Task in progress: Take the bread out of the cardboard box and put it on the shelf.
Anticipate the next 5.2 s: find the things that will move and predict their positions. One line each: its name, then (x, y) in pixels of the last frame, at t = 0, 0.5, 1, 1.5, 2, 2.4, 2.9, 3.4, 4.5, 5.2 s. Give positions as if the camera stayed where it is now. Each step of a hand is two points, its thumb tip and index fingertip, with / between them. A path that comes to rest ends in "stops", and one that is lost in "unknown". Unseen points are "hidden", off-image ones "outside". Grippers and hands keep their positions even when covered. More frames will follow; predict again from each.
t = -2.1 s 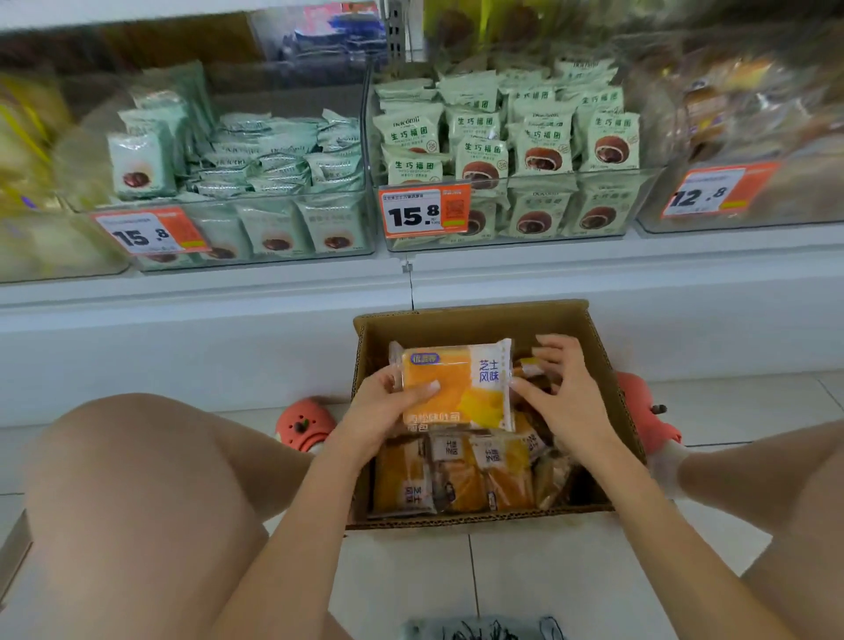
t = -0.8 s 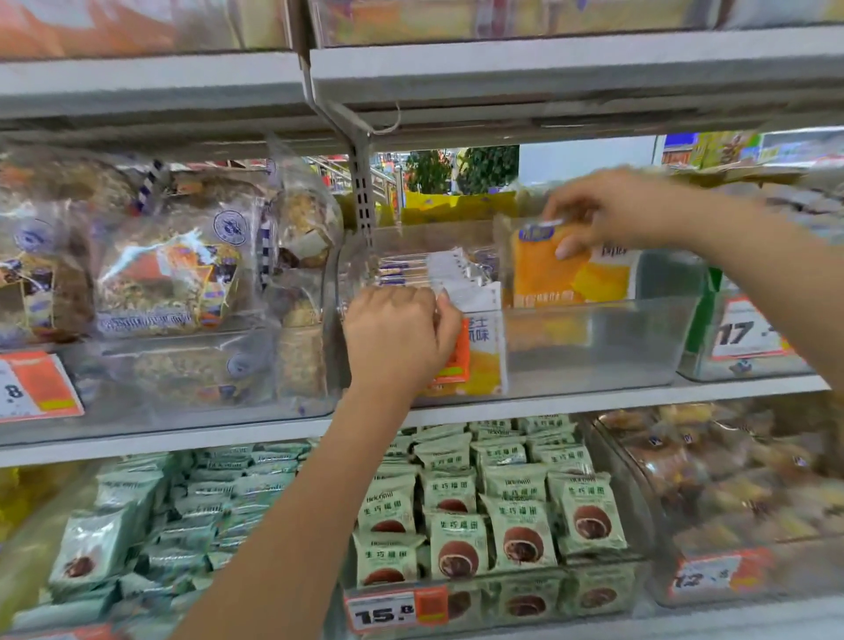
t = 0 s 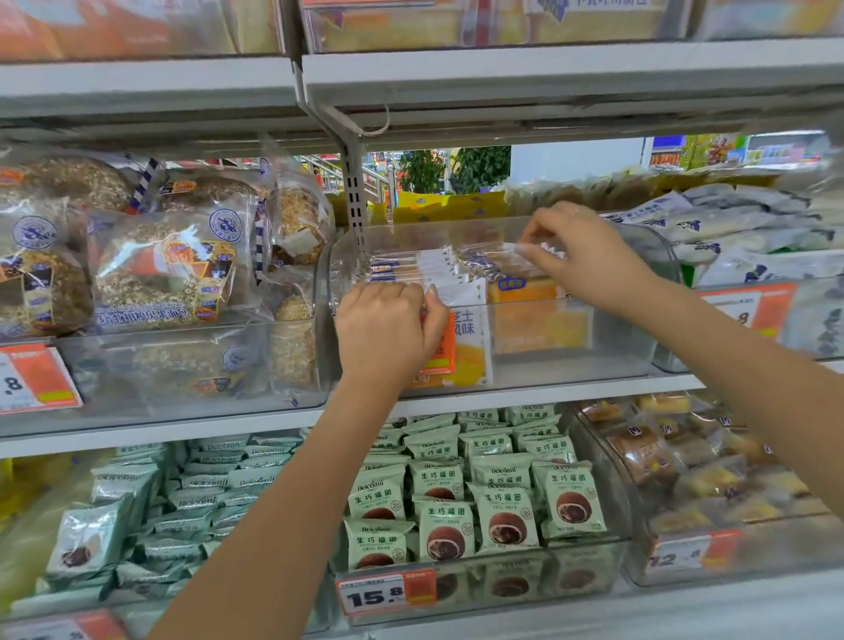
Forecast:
orange cheese toast packet: outside outside outside outside outside outside outside (501, 542) (543, 320) (542, 355)
left hand: (421, 287)/(409, 320) (457, 605)/(464, 564) outside outside outside outside outside (422, 463)/(424, 500) (446, 302)/(427, 304) outside
right hand: (515, 245)/(524, 247) (522, 554)/(518, 560) outside outside outside outside outside (501, 563)/(481, 476) (529, 314)/(525, 270) outside

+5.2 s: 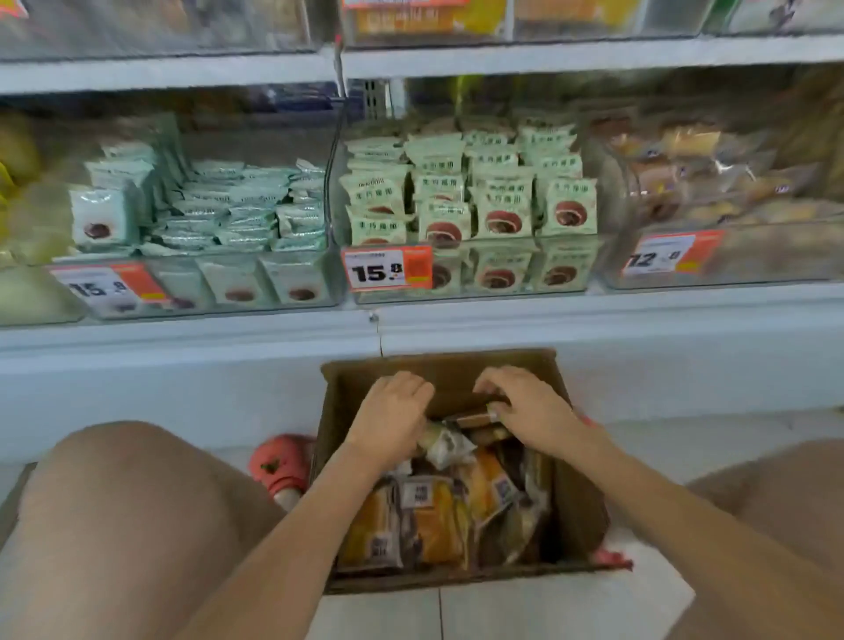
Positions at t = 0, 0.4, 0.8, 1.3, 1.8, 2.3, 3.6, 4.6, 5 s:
orange cheese toast packet: (446, 445) (446, 445) (446, 445) (428, 432) (438, 448) (464, 453) (427, 422) (547, 100) outside
left hand: (419, 411)/(430, 395) (391, 511)/(397, 499) (391, 498)/(396, 493) (390, 486)/(397, 481) (397, 428)/(408, 433) (432, 443)/(442, 445) (352, 380)/(394, 401) outside/(490, 10) outside
right hand: (492, 400)/(474, 388) (459, 510)/(475, 500) (424, 451)/(421, 471) (441, 450)/(447, 453) (464, 455)/(495, 460) unknown

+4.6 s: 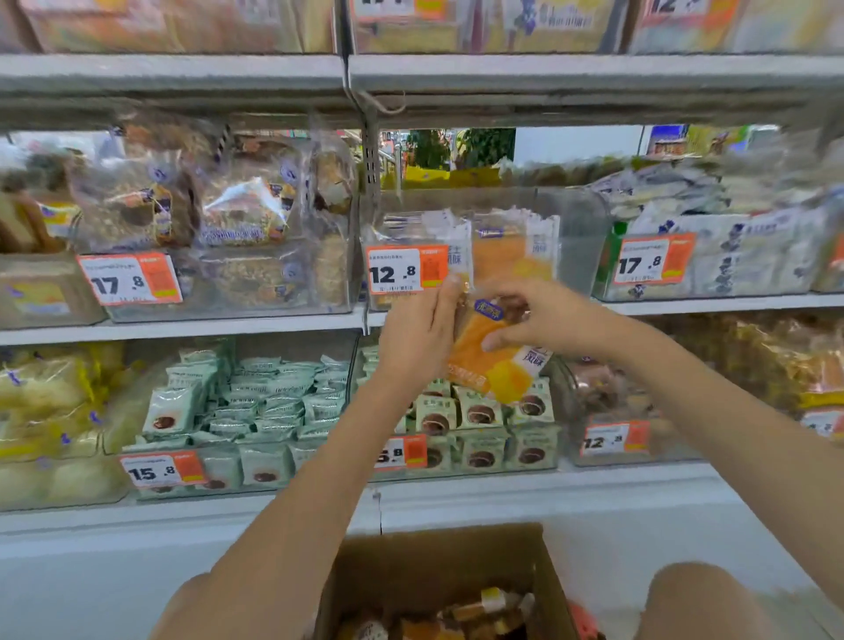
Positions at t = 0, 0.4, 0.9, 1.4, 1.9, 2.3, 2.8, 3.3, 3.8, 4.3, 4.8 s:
orange cheese toast packet: (496, 350) (540, 185) (521, 268) stops
orange cheese toast packet: outside outside outside outside outside outside outside outside outside (437, 581) (469, 474)
left hand: (456, 271)/(454, 325) (434, 232)/(415, 224) (425, 229)/(416, 235) (426, 229)/(418, 236) (429, 233)/(421, 230) (441, 453)/(447, 429) outside outside outside (398, 555)/(418, 572) (407, 408)/(428, 428)
right hand: (475, 350)/(466, 310) (520, 183)/(527, 156) (494, 240)/(482, 237) (521, 200)/(537, 214) (523, 208)/(541, 205) (489, 442)/(481, 435) outside outside outside (492, 569)/(483, 585) (529, 486)/(508, 491)

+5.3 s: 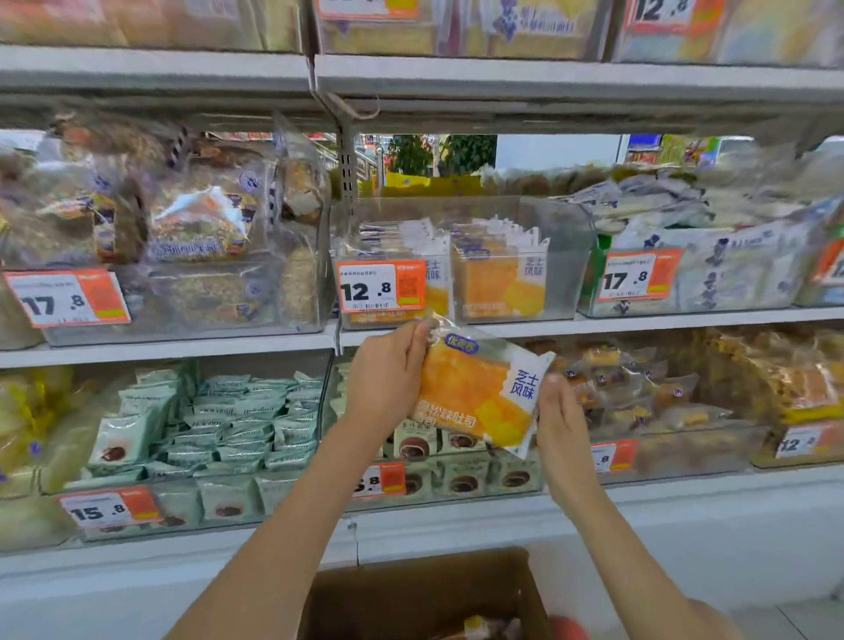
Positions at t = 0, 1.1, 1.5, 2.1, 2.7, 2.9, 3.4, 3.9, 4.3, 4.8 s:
orange cheese toast packet: (480, 388) (561, 179) (527, 190) (511, 224) hidden hidden hidden hidden hidden hidden
orange cheese toast packet: outside outside outside outside outside outside outside outside outside (426, 623)
left hand: (427, 313)/(426, 341) (460, 212)/(445, 218) (464, 242)/(450, 224) (470, 243)/(452, 223) (447, 373)/(452, 365) (444, 521)/(448, 508) outside outside (366, 621)/(386, 628) (396, 561)/(415, 552)
right hand: (545, 376)/(519, 393) (578, 163)/(596, 153) (537, 171)/(545, 168) (507, 205)/(523, 219) (554, 272)/(522, 293) (491, 493)/(484, 521) outside outside outside (451, 627)/(443, 609)

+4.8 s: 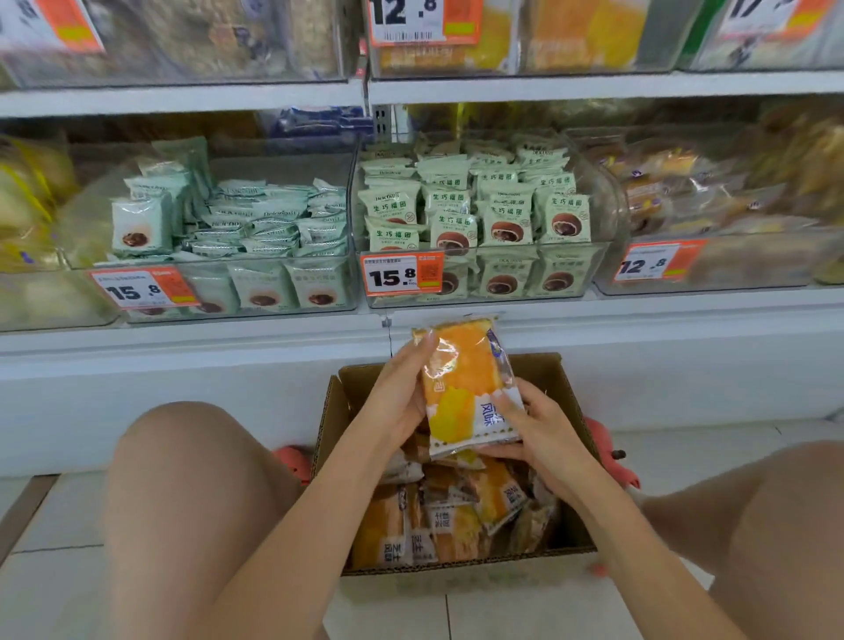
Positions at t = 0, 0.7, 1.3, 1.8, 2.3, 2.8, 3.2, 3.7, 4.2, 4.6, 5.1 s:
orange cheese toast packet: (467, 387) (581, 233) outside outside outside outside hidden hidden hidden hidden hidden
left hand: (437, 336)/(454, 336) (502, 152)/(539, 169) outside outside outside outside outside outside outside outside (605, 70)/(599, 79)
right hand: (491, 390)/(483, 379) (607, 248)/(583, 244) outside outside outside outside outside outside outside outside (641, 45)/(614, 39)

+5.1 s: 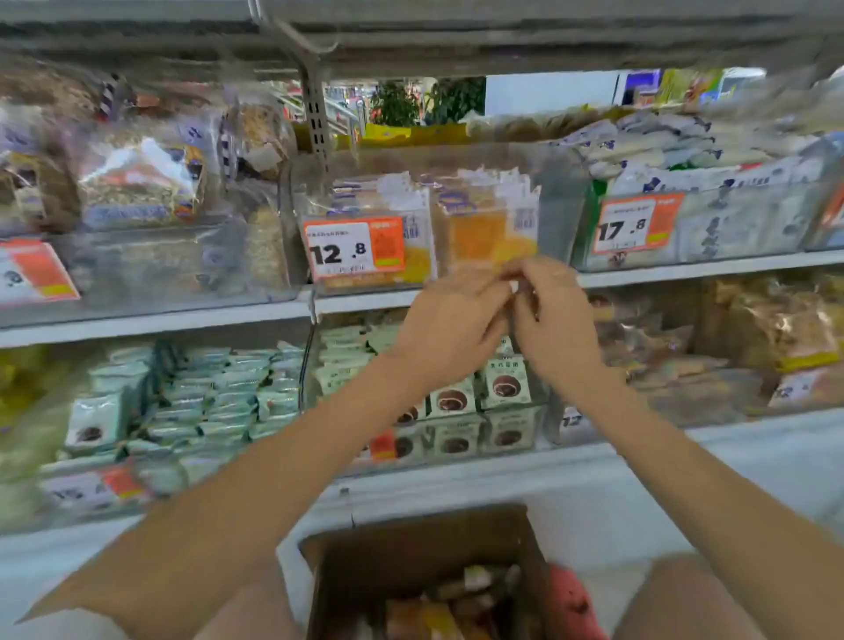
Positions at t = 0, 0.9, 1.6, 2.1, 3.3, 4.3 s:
orange cheese toast packet: (422, 619) (422, 619) outside (391, 599) (551, 155) (551, 184)
left hand: (498, 312)/(498, 309) outside outside (390, 608)/(393, 584) (488, 178)/(456, 214) (487, 178)/(457, 218)
right hand: (525, 286)/(506, 277) (442, 625)/outside outside (461, 586)/(466, 595) (541, 112)/(539, 92) (544, 152)/(540, 151)

